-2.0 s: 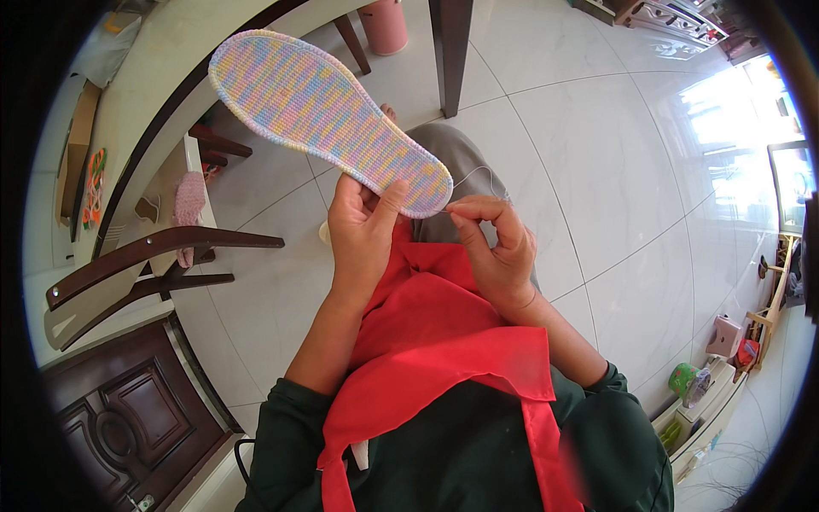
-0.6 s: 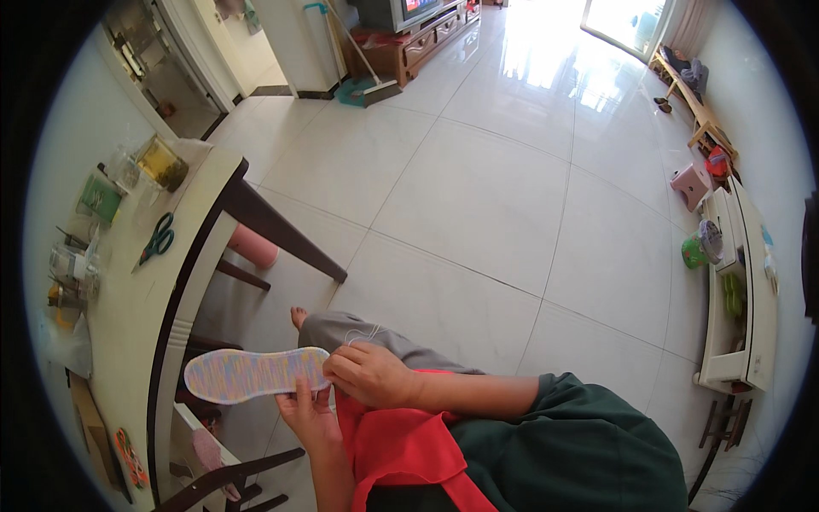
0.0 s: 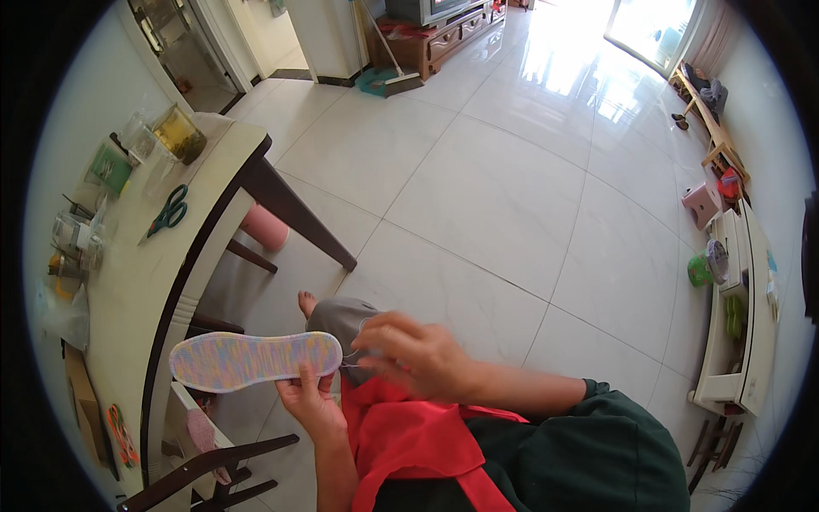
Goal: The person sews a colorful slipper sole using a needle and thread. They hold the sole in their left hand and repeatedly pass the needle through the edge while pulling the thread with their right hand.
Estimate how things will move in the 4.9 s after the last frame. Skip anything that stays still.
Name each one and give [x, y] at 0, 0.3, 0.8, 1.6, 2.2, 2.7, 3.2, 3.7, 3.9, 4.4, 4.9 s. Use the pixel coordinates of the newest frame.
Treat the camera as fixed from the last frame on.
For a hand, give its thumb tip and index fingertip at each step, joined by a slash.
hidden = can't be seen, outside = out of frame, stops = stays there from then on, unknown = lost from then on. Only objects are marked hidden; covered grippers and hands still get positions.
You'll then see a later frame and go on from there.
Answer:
multicolored knitted slipper sole: [256, 360] [256, 357] [248, 359] [252, 394] [255, 398] [247, 391] [286, 429] [265, 408] [282, 433] [261, 381] [265, 343]
sewing needle with thread: [351, 358] [338, 365] [351, 324] [346, 345] [346, 345] [346, 345] [346, 353] [363, 354] [365, 360] [379, 335] [452, 309]
left hand: [303, 361]/[290, 348] [303, 361]/[292, 350] [297, 357]/[286, 347] [304, 365]/[292, 356] [309, 367]/[296, 356] [301, 363]/[289, 353] [312, 400]/[318, 381] [343, 391]/[334, 388] [345, 395]/[338, 390] [346, 395]/[345, 394] [334, 364]/[329, 347]
right hand: [367, 365]/[363, 343] [354, 383]/[342, 366] [347, 360]/[341, 349] outside outside/[603, 488] [397, 246]/[384, 245] [352, 354]/[352, 354] [352, 378]/[354, 383] [353, 373]/[356, 380] [374, 301]/[376, 301] [505, 241]/[510, 243]

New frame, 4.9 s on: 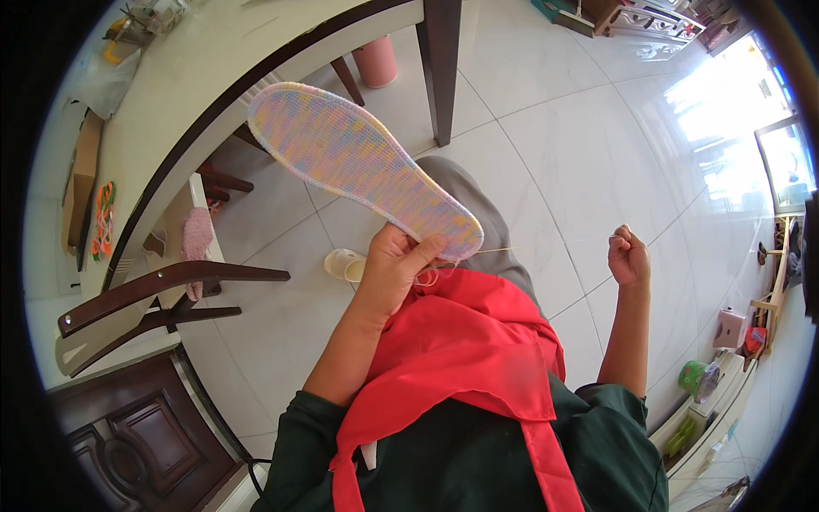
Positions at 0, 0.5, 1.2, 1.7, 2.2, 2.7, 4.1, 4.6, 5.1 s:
multicolored knitted slipper sole: [363, 166] [453, 178] [445, 171] [446, 171] [441, 170] [443, 172] [446, 170] stops
sewing needle with thread: [537, 246] [497, 216] [431, 247] [437, 254] [429, 252] [420, 251] [427, 205] [410, 192] [509, 254]
left hand: [435, 234]/[437, 211] [462, 222]/[462, 220] [421, 240]/[415, 231] [433, 248]/[427, 248] [462, 266]/[456, 253] [391, 237]/[400, 255] [450, 218]/[432, 158] [448, 225]/[416, 137] [465, 266]/[473, 184]
right hand: [622, 226]/[625, 230] [496, 218]/[496, 216] [462, 234]/[477, 224] [464, 234]/[479, 222] [460, 234]/[476, 221] [460, 233]/[475, 223] [462, 233]/[477, 223] [462, 233]/[478, 223] [606, 243]/[603, 239]

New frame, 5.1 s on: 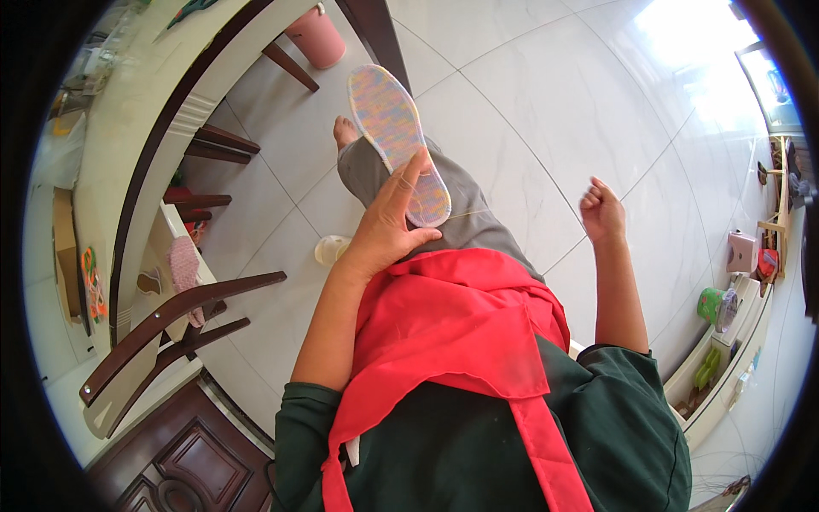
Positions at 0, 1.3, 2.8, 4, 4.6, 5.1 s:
multicolored knitted slipper sole: [398, 141] [397, 142] [311, 147] [317, 145] [307, 145] [303, 148]
sewing needle with thread: [493, 210] [495, 232] [413, 233] [415, 238] [428, 227] [466, 216]
left hand: [439, 238]/[424, 150] [413, 198]/[398, 224] [358, 203]/[341, 192] [361, 203]/[344, 194] [354, 204]/[335, 194] [353, 204]/[334, 194]
right hand: [595, 181]/[591, 177] [674, 287]/[673, 287] [425, 229]/[436, 248] [425, 233]/[437, 254] [444, 220]/[457, 238] [483, 195]/[488, 183]

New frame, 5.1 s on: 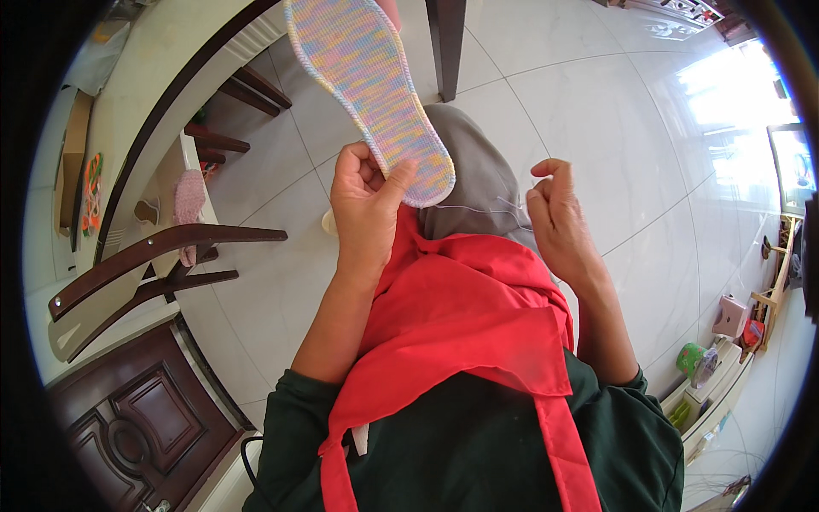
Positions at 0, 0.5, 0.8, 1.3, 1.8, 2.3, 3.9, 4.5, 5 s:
multicolored knitted slipper sole: [372, 93] [377, 97] [377, 97] [380, 97] [391, 89] [379, 87] [492, 301] [537, 314] [535, 316]
sewing needle with thread: [509, 205] [453, 205] [449, 206] [444, 208] [444, 201] [445, 195] hidden hidden hidden
left hand: [408, 161]/[389, 148] [417, 165]/[396, 151] [418, 165]/[397, 151] [420, 164]/[398, 151] [426, 163]/[406, 155] [421, 151]/[402, 145] [444, 209]/[438, 212] [477, 229]/[483, 235] [478, 233]/[477, 237]
right hand: [531, 189]/[536, 180] [470, 215]/[466, 204] [471, 214]/[465, 202] [464, 218]/[459, 204] [456, 217]/[453, 211] [457, 202]/[460, 190] [447, 207]/[436, 186] [472, 216]/[470, 191] [473, 216]/[473, 195]

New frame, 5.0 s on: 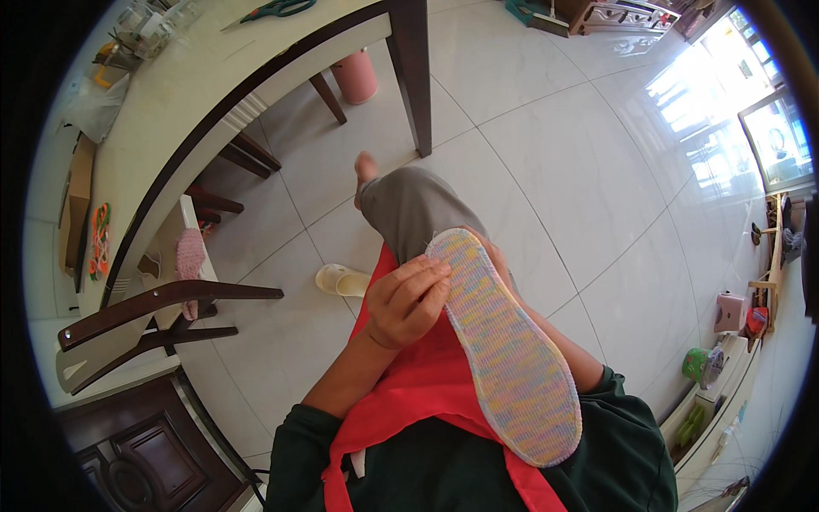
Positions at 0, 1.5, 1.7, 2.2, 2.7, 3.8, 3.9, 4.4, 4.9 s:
multicolored knitted slipper sole: [503, 343] [498, 359] [482, 359] [470, 366] [460, 372] [302, 169] [299, 169] [298, 160] [318, 162]
sewing needle with thread: hidden [453, 242] [449, 247] [440, 260] [435, 258] [473, 210] [480, 214] [484, 251] [420, 231]
left hand: [446, 277]/[443, 281] [453, 281]/[457, 277] [447, 281]/[453, 278] [435, 288]/[439, 281] [428, 302]/[438, 294] [357, 199]/[360, 184] [349, 198]/[353, 183] [352, 194]/[354, 179] [370, 208]/[373, 197]
right hand: [444, 263]/[443, 245] [458, 235]/[453, 233] [442, 246]/[440, 243] [438, 262]/[439, 258] [434, 279]/[434, 274] [600, 201]/[606, 209] [618, 219]/[620, 226] [620, 243]/[618, 240] [432, 221]/[439, 244]

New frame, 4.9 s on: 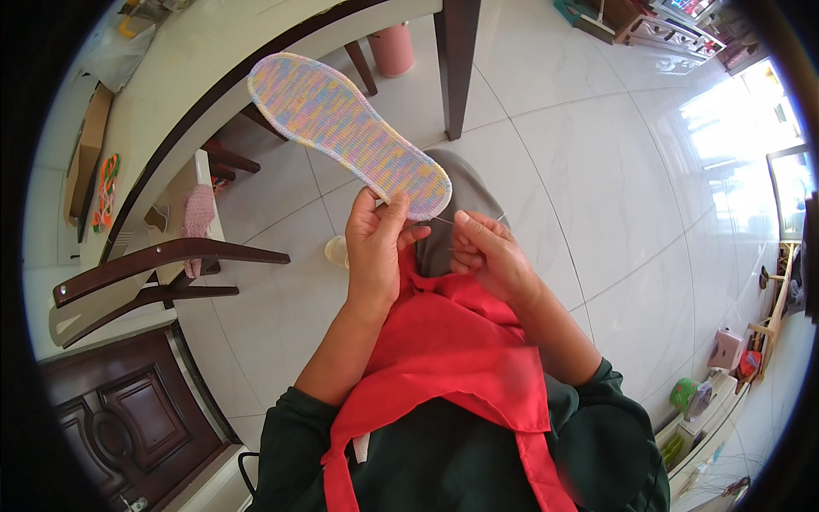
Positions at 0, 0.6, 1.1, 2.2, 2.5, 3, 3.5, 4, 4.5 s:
multicolored knitted slipper sole: [348, 134] [351, 131] [350, 134] [341, 128] [358, 123] [329, 129] [303, 186] [343, 294] [332, 228]
sewing needle with thread: [448, 221] [447, 229] [461, 237] [442, 231] [436, 230] [441, 228] [457, 216] [458, 224] [472, 225]
left hand: [399, 191]/[402, 179] [404, 198]/[407, 190] [400, 196]/[404, 191] [406, 205]/[406, 202] [412, 206]/[410, 200] [408, 201]/[403, 200] [409, 213]/[402, 199] [416, 242]/[406, 238] [426, 266]/[422, 262]
right hand: [461, 213]/[465, 239] [460, 223]/[464, 239] [495, 227]/[489, 220] [462, 234]/[458, 223] [455, 236]/[450, 225] [457, 224]/[461, 222] [471, 212]/[471, 204] [461, 231]/[455, 231] [488, 195]/[481, 201]

